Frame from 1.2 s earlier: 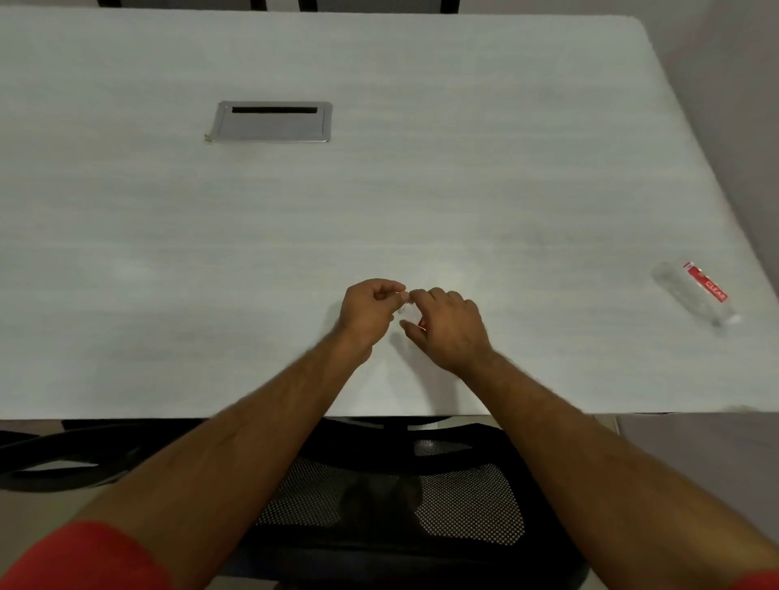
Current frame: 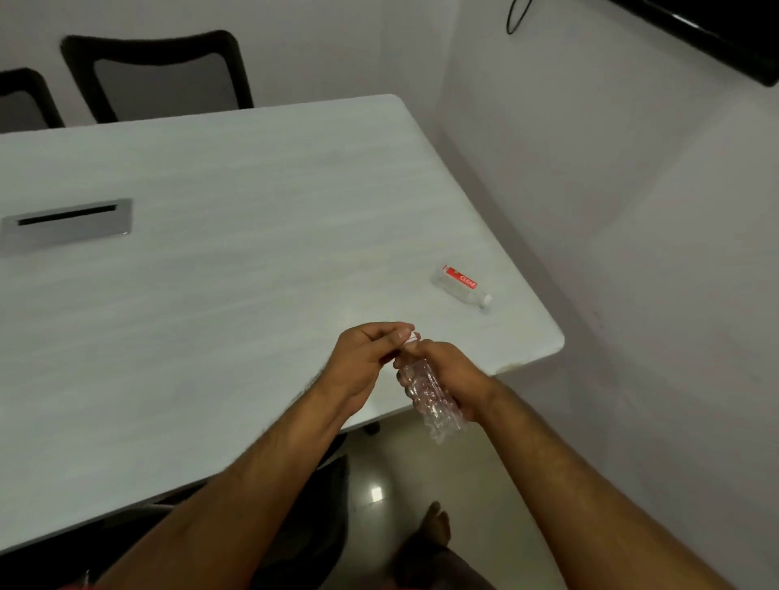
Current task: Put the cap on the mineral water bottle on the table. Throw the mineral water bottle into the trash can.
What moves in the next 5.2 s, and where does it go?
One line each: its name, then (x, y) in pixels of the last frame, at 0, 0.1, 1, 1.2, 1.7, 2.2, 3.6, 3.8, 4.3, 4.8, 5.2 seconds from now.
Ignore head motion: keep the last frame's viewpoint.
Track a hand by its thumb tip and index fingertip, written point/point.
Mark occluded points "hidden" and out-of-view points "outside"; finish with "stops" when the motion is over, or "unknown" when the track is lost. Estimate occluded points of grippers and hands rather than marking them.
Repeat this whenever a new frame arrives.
clear water bottle with red label: (430, 392) (477, 375) (514, 314) (509, 312) (413, 340) outside hidden hidden hidden hidden outside
clear water bottle with red label: (461, 286) (461, 286) (462, 289) (462, 290) (355, 347) outside hidden hidden hidden hidden hidden
left hand: (411, 333)/(419, 328) (455, 323)/(463, 320) (466, 277)/(472, 268) (466, 291)/(460, 278) (372, 314)/(347, 327) outside unknown
right hand: (409, 344)/(403, 366) (452, 332)/(442, 354) (520, 290)/(501, 306) (514, 291)/(499, 306) (414, 316)/(399, 336) outside unknown

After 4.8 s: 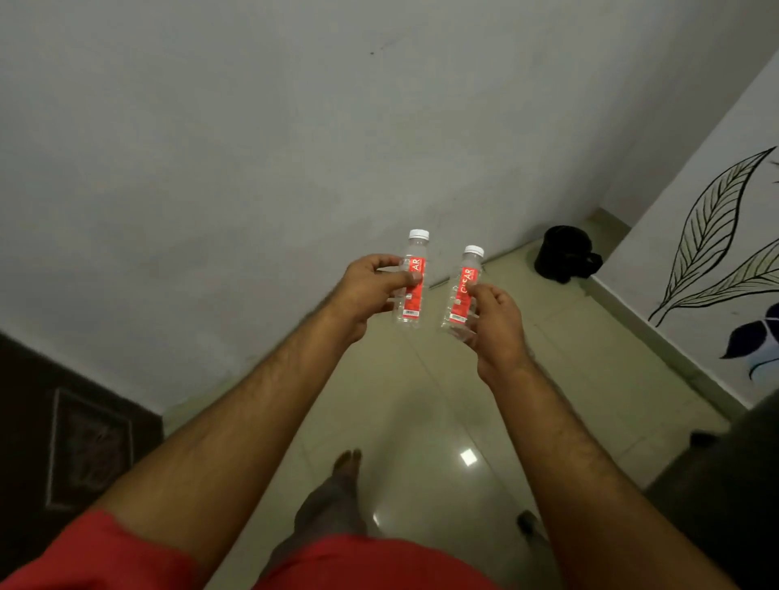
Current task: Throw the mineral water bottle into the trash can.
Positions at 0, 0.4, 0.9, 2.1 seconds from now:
clear water bottle with red label: (464, 293) (524, 192) (605, 155) (574, 239)
clear water bottle with red label: (414, 280) (489, 165) (586, 129) (569, 229)
left hand: (420, 269)/(410, 257) (500, 153)/(494, 152) (588, 124)/(591, 126) (573, 226)/(566, 230)
right hand: (467, 279)/(467, 280) (531, 179)/(532, 190) (611, 147)/(606, 157) (578, 238)/(575, 244)

